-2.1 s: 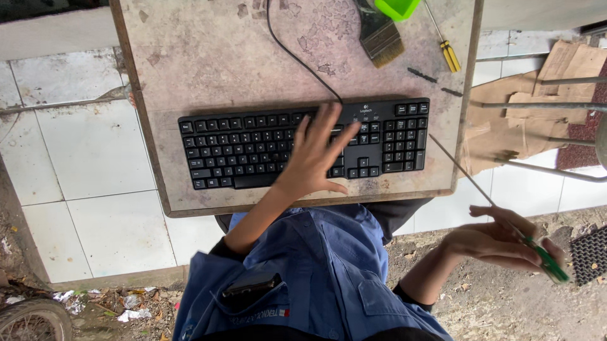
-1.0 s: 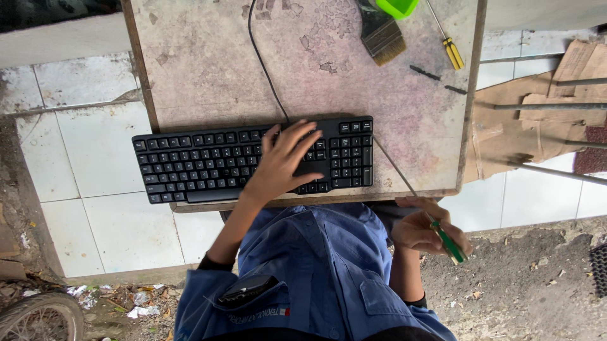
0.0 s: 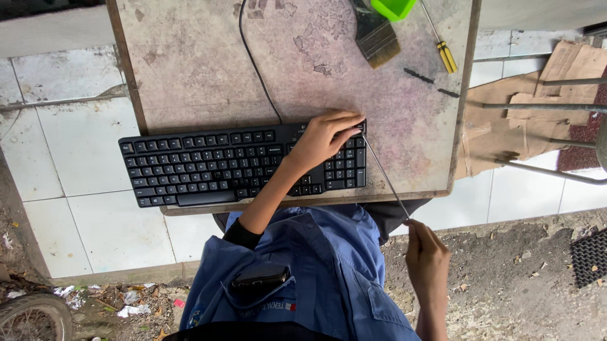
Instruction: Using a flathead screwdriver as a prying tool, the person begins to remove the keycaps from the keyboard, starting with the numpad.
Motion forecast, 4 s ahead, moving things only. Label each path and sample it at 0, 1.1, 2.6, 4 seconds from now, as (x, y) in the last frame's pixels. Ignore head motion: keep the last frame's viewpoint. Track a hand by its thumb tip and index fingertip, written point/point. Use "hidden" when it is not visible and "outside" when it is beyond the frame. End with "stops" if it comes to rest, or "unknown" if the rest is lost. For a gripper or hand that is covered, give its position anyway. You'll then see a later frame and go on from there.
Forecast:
long green-handled screwdriver: (397, 197) (388, 192) (382, 133) (383, 138)
left hand: (359, 136)/(366, 122) (342, 139)/(349, 127) (374, 136)/(365, 129) (311, 65)/(311, 86)
right hand: (412, 234)/(405, 228) (414, 225)/(411, 216) (401, 162)/(403, 151) (294, 294)/(252, 282)

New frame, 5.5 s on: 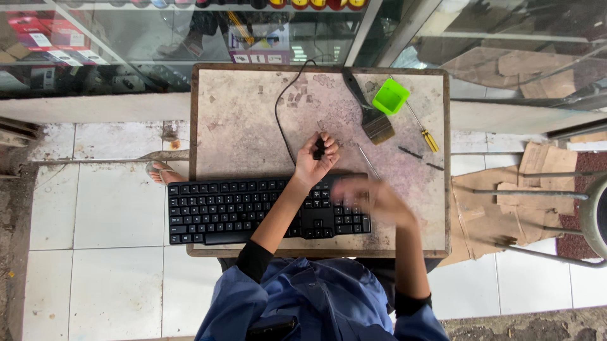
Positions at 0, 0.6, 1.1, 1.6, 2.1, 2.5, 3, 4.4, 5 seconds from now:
black-handled paintbrush: (369, 112) (359, 127) (321, 173) (329, 147) (316, 164) (338, 144) (332, 149) (315, 176) (367, 173)
left hand: (318, 136)/(324, 142) (314, 136)/(323, 133) (307, 133)/(319, 147) (303, 134)/(316, 143) (306, 132)/(315, 142) (299, 130)/(318, 130) (301, 132)/(318, 142) (315, 150)/(323, 164) (323, 155)/(327, 173)
right hand: (352, 208)/(332, 198) (362, 142)/(366, 130) (312, 170)/(311, 165) (315, 157)/(326, 159) (310, 150)/(308, 142) (323, 148)/(331, 154) (315, 156)/(327, 168) (322, 160)/(319, 163) (369, 163)/(354, 152)

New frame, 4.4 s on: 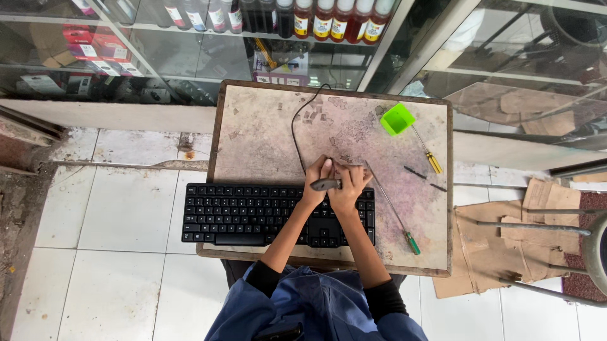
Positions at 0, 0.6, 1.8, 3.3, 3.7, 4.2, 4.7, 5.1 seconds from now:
black-handled paintbrush: (328, 183) (377, 182) (358, 194) (367, 178) (370, 179) (359, 181) (364, 188) (314, 179)
left hand: (329, 159)/(336, 173) (335, 165)/(338, 183) (337, 166)/(339, 177) (334, 158)/(342, 174) (340, 164)/(341, 169) (326, 167)/(341, 165) (311, 163)/(336, 173) (303, 147)/(325, 147)
right hand: (335, 168)/(332, 171) (379, 173)/(366, 164) (347, 169)/(346, 162) (359, 163)/(351, 157) (367, 165)/(364, 156) (346, 168)/(341, 159) (361, 173)/(359, 163) (333, 169)/(333, 160)

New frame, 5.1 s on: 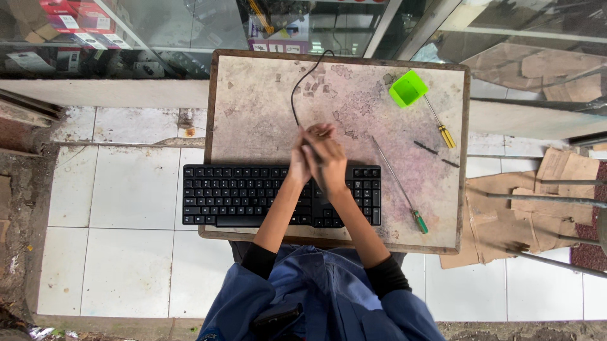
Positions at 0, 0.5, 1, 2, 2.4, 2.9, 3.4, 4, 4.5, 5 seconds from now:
black-handled paintbrush: (315, 159) (312, 153) (297, 163) (320, 137) (324, 143) (354, 114) stops
black keycap: hidden hidden hidden hidden hidden (318, 129) (328, 130) (330, 135) (332, 138) (324, 134)
left hand: (303, 123)/(327, 123) (301, 125)/(316, 121) (298, 129)/(311, 126) (307, 133)/(314, 134) (308, 131)/(313, 133) (291, 129)/(316, 116) (303, 127)/(327, 120) (310, 126)/(333, 123) (328, 137)/(335, 137) (324, 135)/(330, 125)
right hand: (335, 147)/(335, 138) (313, 146)/(311, 138) (288, 157)/(288, 149) (298, 142)/(309, 146) (314, 131)/(319, 123) (354, 117)/(358, 108) (331, 132)/(329, 128) (324, 147)/(323, 138) (334, 150)/(324, 125) (323, 143)/(326, 139)

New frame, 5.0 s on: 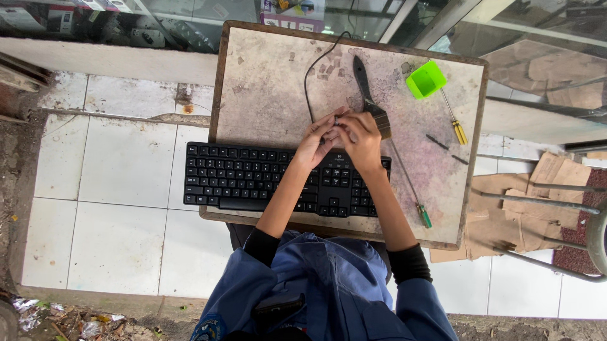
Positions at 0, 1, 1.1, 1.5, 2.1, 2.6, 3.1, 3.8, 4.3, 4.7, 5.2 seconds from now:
black keycap: (337, 120) (371, 158) (370, 158) (370, 160) (370, 161) (378, 161) stops
left hand: (335, 122)/(343, 112) (334, 124)/(345, 112) (334, 124)/(345, 112) (334, 124)/(346, 112) (333, 125)/(346, 114) (333, 123)/(345, 113) (334, 123)/(346, 113) (308, 110)/(340, 105) (302, 108)/(341, 100) (301, 110)/(339, 101) (313, 110)/(351, 111)
right hand: (335, 131)/(339, 126) (370, 168)/(370, 161) (370, 169)/(370, 163) (369, 170)/(369, 162) (372, 170)/(371, 162) (379, 169)/(379, 162) (378, 168)/(378, 163) (379, 170)/(376, 159) (329, 141)/(336, 134) (320, 152)/(322, 142) (326, 153)/(322, 144)

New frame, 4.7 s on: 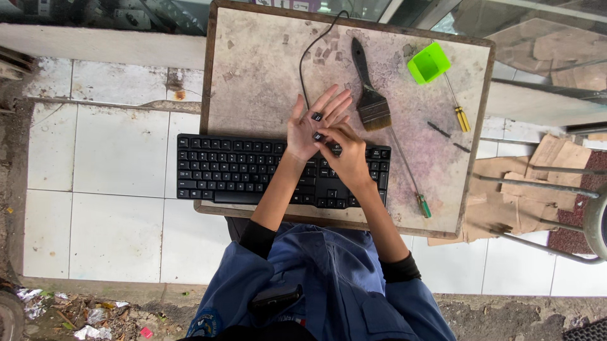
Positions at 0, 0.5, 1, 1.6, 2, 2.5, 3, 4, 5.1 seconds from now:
black keycap: (319, 137) (323, 139) (393, 140) (388, 154) (388, 154) (374, 157) (385, 152) (379, 149) (402, 147)
left hand: (296, 101)/(337, 90) (309, 100)/(349, 100) (309, 101)/(345, 98) stops
right hand: (317, 146)/(319, 135) (324, 146)/(319, 137) (390, 149)/(394, 139) (386, 164)/(386, 156) (386, 163)/(387, 157) (373, 167)/(370, 159) (384, 160)/(386, 152) (377, 155)/(378, 144) (404, 148)/(403, 140)

